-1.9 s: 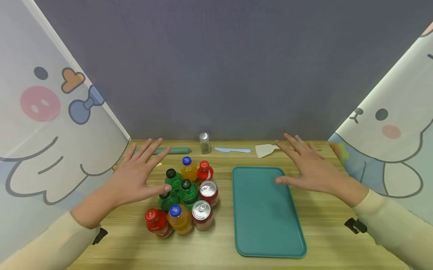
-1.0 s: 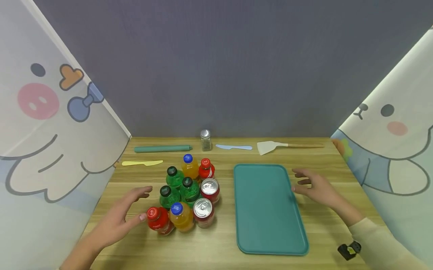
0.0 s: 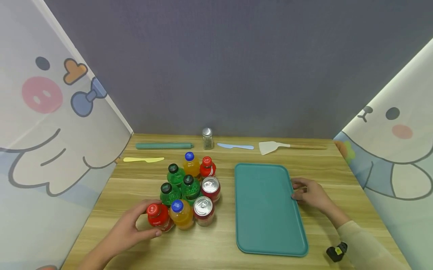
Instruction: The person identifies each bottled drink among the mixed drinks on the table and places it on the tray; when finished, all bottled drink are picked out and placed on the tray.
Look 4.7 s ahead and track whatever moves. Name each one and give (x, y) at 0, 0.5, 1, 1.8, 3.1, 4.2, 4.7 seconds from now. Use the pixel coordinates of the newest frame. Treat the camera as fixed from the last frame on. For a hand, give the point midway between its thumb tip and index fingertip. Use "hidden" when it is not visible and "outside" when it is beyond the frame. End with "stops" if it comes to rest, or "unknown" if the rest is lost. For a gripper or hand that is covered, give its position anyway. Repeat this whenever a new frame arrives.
red cola bottle with red cap: (160, 217) (159, 217) (154, 227) (195, 216) (266, 157) (282, 161) (287, 162)
left hand: (158, 222) (158, 221) (152, 231) (196, 222) (273, 154) (289, 158) (293, 159)

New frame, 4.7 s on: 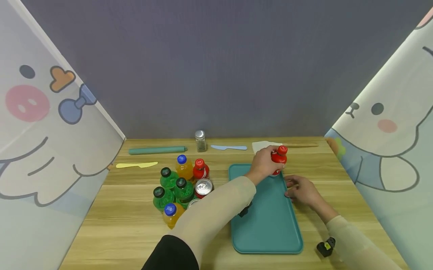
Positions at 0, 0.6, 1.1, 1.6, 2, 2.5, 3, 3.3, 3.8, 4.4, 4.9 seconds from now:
orange soda bottle with blue cap: (173, 214) (173, 214) (173, 214) (173, 214) (173, 214) (173, 214) (173, 214) (173, 214) (170, 224) (173, 228) (175, 226)
left hand: (285, 158) (284, 160) (272, 162) (251, 173) (224, 183) (192, 199) (175, 213) (173, 216) (172, 223) stops

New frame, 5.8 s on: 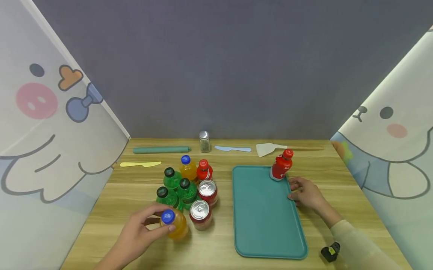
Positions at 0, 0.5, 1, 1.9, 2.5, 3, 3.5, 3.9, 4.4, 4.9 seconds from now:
orange soda bottle with blue cap: (174, 224) (178, 218) (187, 208) (232, 173) (249, 162) (259, 161) (262, 163) (266, 164) stops
left hand: (171, 223) (176, 215) (185, 206) (236, 164) (256, 152) (267, 151) (270, 154) (274, 156) stops

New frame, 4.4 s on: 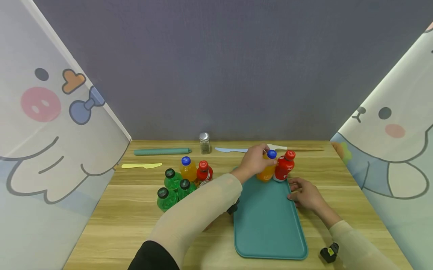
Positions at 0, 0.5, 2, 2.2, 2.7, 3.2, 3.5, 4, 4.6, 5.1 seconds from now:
left hand: (276, 159) (276, 159) (273, 163) (267, 163) (238, 162) (207, 172) (187, 177) (167, 188) (165, 197) (166, 202)
right hand: (292, 193) (293, 196) (296, 202) stops

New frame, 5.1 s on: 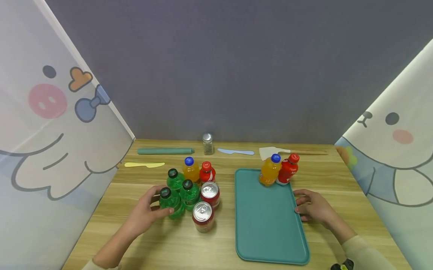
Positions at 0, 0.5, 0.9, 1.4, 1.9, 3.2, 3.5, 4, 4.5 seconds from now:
green soda bottle with black cap: (172, 203) (171, 203) (170, 204) (168, 204) (164, 196) (203, 162) (220, 155) (241, 155) (251, 159)
left hand: (168, 202) (168, 201) (166, 203) (162, 203) (157, 194) (198, 159) (219, 150) (245, 148) (257, 154)

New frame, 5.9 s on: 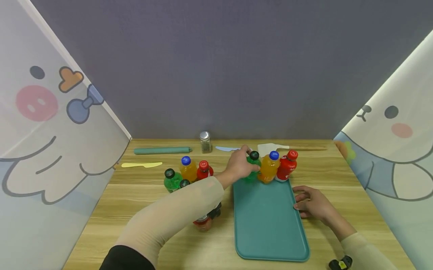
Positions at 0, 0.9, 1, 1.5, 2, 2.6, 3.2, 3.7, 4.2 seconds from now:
left hand: (257, 163) (257, 162) (256, 163) (248, 165) (221, 167) (186, 164) (169, 175) (170, 182) (172, 183)

